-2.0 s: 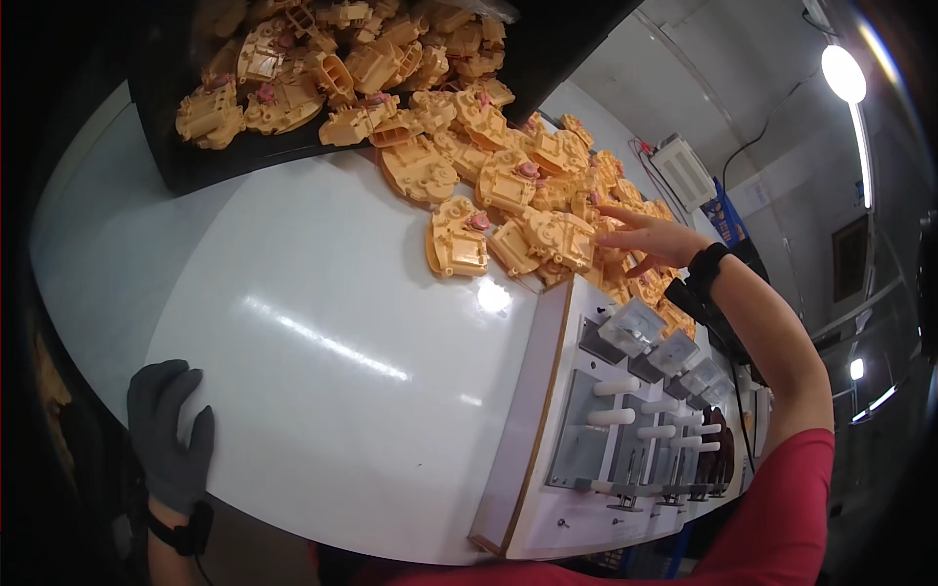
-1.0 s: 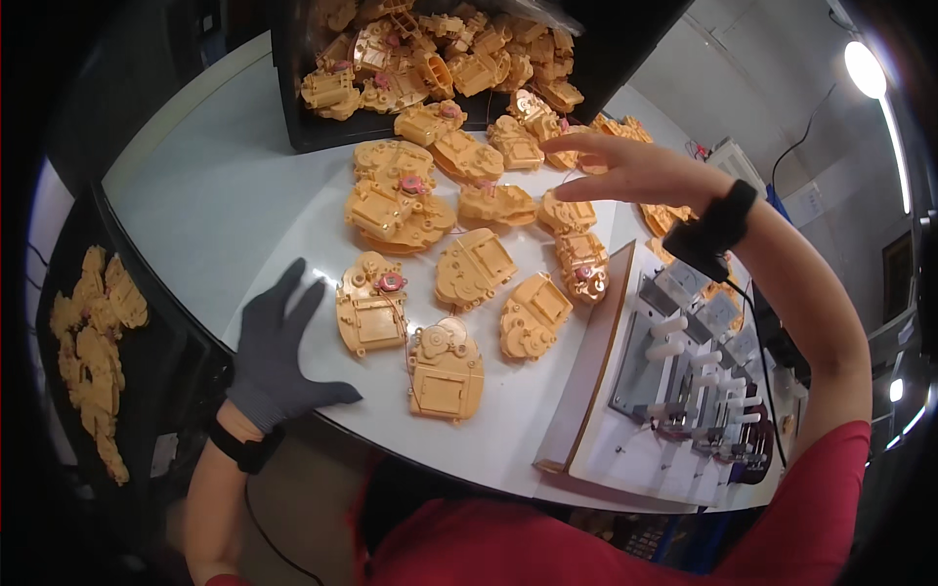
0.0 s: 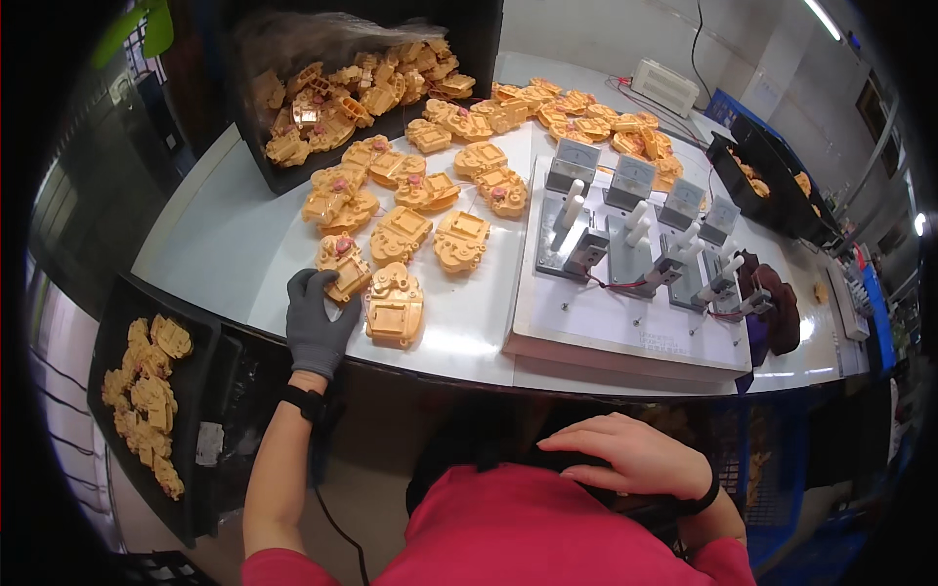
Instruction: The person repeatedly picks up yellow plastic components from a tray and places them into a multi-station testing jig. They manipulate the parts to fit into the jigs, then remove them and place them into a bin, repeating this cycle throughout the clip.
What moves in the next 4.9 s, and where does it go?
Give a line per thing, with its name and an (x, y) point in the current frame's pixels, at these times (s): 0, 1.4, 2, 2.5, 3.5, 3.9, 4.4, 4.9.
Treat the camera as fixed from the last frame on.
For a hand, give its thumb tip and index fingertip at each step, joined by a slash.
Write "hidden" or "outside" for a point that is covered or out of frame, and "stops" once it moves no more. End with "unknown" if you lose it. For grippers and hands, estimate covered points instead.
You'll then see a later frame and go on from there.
yellow plastic gearbox: (343, 267) (546, 365) (451, 278) (464, 242) (462, 246) (487, 194) (578, 189) (576, 204)
left hand: (352, 302)/(331, 277) (459, 360)/(455, 318) (409, 251)/(445, 250) (424, 211)/(470, 225) (422, 211)/(464, 237) (463, 174)/(474, 172) (582, 182)/(562, 151) (543, 209)/(527, 167)
right hand: (566, 480)/(545, 447) (565, 377)/(561, 326) (576, 317)/(605, 267) (570, 292)/(593, 251) (565, 296)/(581, 247) (564, 299)/(575, 266) (562, 302)/(574, 266) (577, 297)/(603, 257)

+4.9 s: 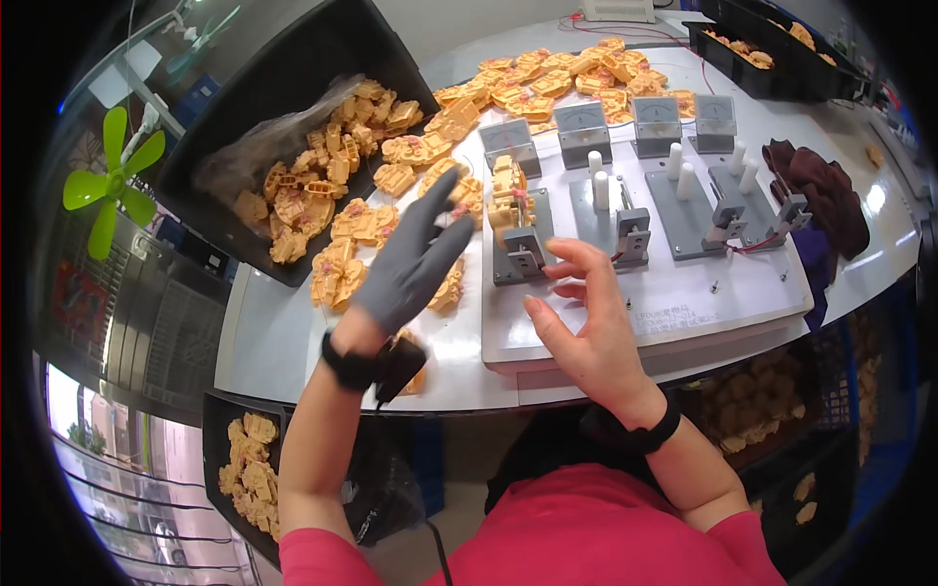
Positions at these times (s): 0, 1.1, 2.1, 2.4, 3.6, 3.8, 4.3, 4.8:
yellow plastic gearbox: (412, 368) (430, 383) (420, 301) (451, 276) (604, 181) stops
yellow plastic gearbox: (446, 284) (446, 284) (446, 284) (446, 284) (446, 284) (446, 284) (447, 281) (404, 296)
left hand: (470, 224)/(454, 182) (437, 423)/(415, 348) (436, 352)/(435, 308) (453, 308)/(439, 250) (554, 126)/(527, 94) (433, 212)/(418, 180) (451, 304)/(443, 253) (418, 325)/(401, 270)
right hand: (534, 306)/(550, 249) (496, 380)/(483, 321) (638, 247)/(641, 224) (632, 257)/(636, 233) (639, 259)/(653, 234) (647, 260)/(660, 237) (643, 260)/(648, 254) (701, 255)/(703, 245)

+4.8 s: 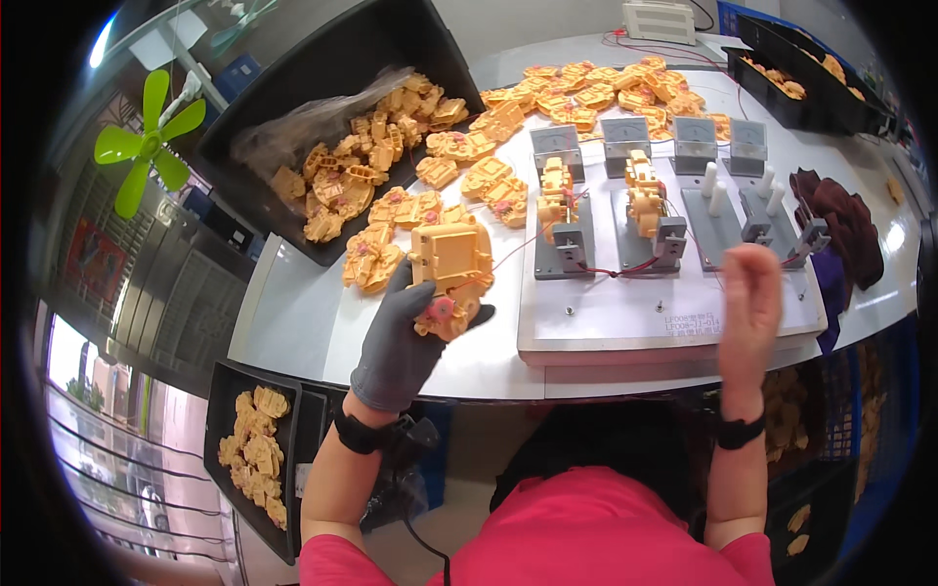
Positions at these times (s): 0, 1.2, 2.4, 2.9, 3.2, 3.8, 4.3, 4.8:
yellow plastic gearbox: (450, 277) (487, 255) (724, 193) (712, 177) (714, 218) (723, 193) stops
left hand: (461, 305)/(448, 254) (465, 233)/(509, 220) (738, 160)/(708, 149) (741, 161)/(701, 149) (736, 192)/(711, 190) (333, 256)/(431, 211) (485, 326)/(479, 314) (479, 328)/(471, 316)
right hand: (728, 265)/(730, 256) (751, 255)/(751, 238) (741, 271)/(751, 257) (740, 270)/(752, 255) (736, 273)/(748, 257) (855, 277)/(818, 227) (767, 281)/(773, 274) (756, 277)/(762, 268)

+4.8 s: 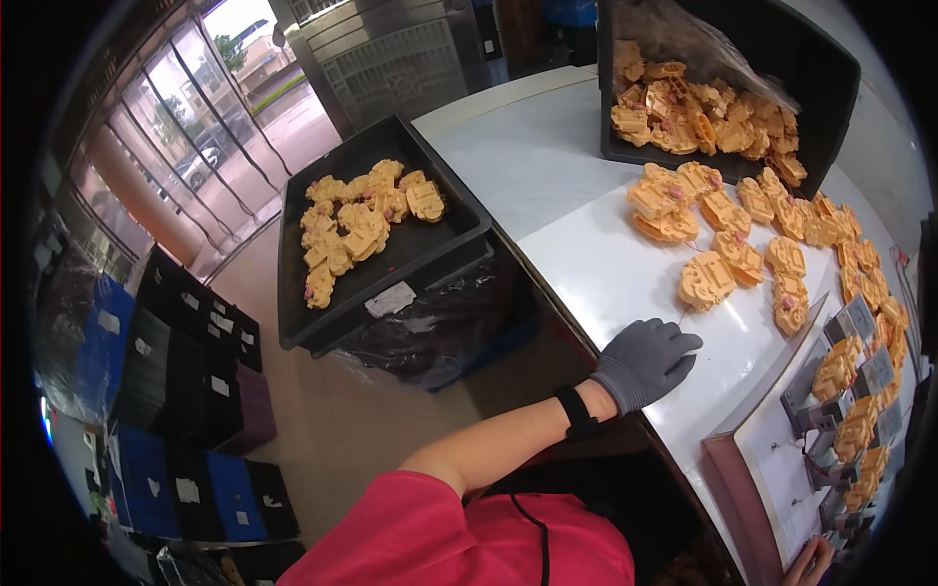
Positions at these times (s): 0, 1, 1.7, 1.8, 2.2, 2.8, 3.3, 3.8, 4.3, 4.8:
left hand: (689, 359)/(693, 344) (658, 339)/(669, 322) (660, 337)/(673, 321) (660, 337)/(672, 321) (663, 341)/(677, 325) stops
right hand: (814, 538)/(819, 537) (800, 553)/(804, 548) (800, 550)/(805, 546) (799, 550)/(804, 546) (804, 551)/(809, 549) (797, 549)/(802, 549) (785, 509)/(798, 499) (781, 504)/(790, 502) stops

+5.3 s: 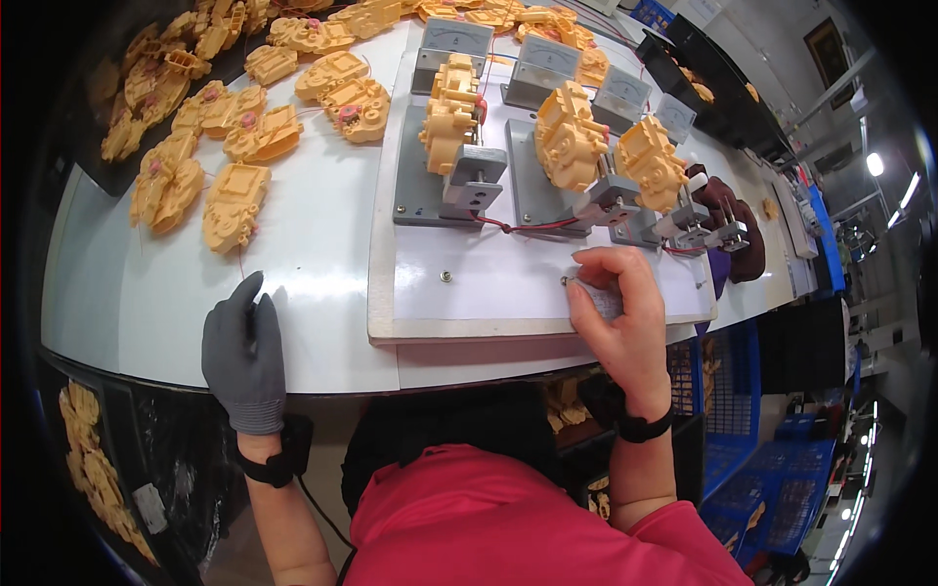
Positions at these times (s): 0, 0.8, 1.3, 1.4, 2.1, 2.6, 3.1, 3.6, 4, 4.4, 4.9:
left hand: (260, 306)/(254, 276) (264, 303)/(259, 278) (265, 304)/(262, 281) (262, 306)/(258, 283) (261, 287)/(258, 267) (251, 307)/(245, 283) (244, 311)/(241, 285) (250, 309)/(246, 284) (259, 306)/(255, 279) (267, 304)/(263, 281) (277, 303)/(267, 281)
right hand: (571, 290)/(584, 261) (573, 292)/(581, 281) (433, 289)/(434, 275) (430, 287)/(430, 276) (438, 268)/(454, 266) (440, 285)/(449, 278) (439, 294)/(447, 281) (444, 279)/(454, 272) (448, 276)/(455, 268) (458, 276)/(463, 268) (479, 262)/(481, 257)

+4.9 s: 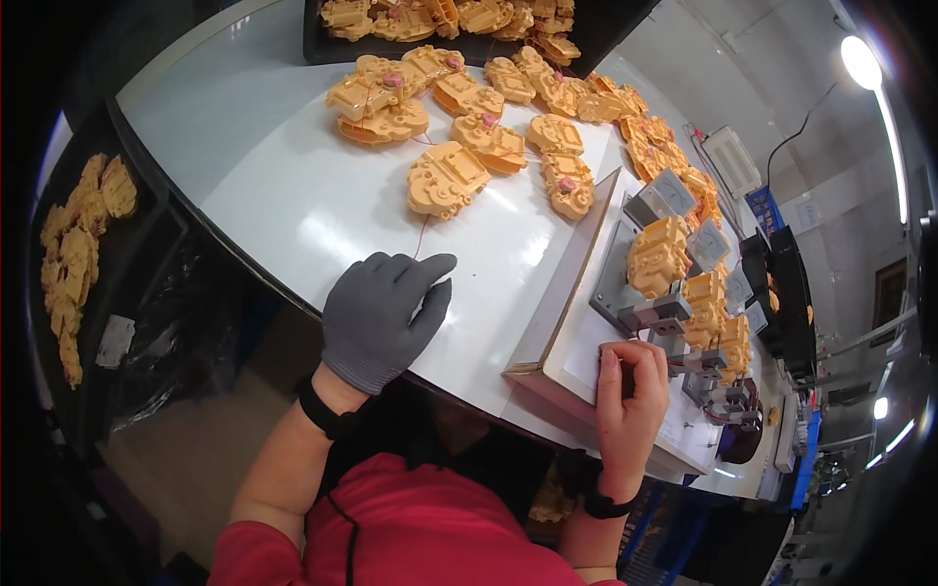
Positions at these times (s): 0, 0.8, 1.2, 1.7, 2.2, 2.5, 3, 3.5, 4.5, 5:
left hand: (436, 286)/(445, 263) (437, 279)/(445, 259) (433, 265)/(438, 235) (399, 241)/(404, 212) (438, 278)/(443, 265) (353, 237)/(360, 206) (423, 273)/(430, 251) (408, 262)/(420, 240) (549, 334)/(556, 320) (552, 342)/(557, 329)
right hand: (609, 356)/(611, 353) (612, 348)/(616, 345) (612, 343)/(619, 342) (584, 347)/(600, 343) (620, 358)/(621, 353) (543, 352)/(586, 346) (613, 356)/(614, 352) (593, 360)/(608, 352) (705, 438)/(709, 433) (674, 428)/(680, 424)

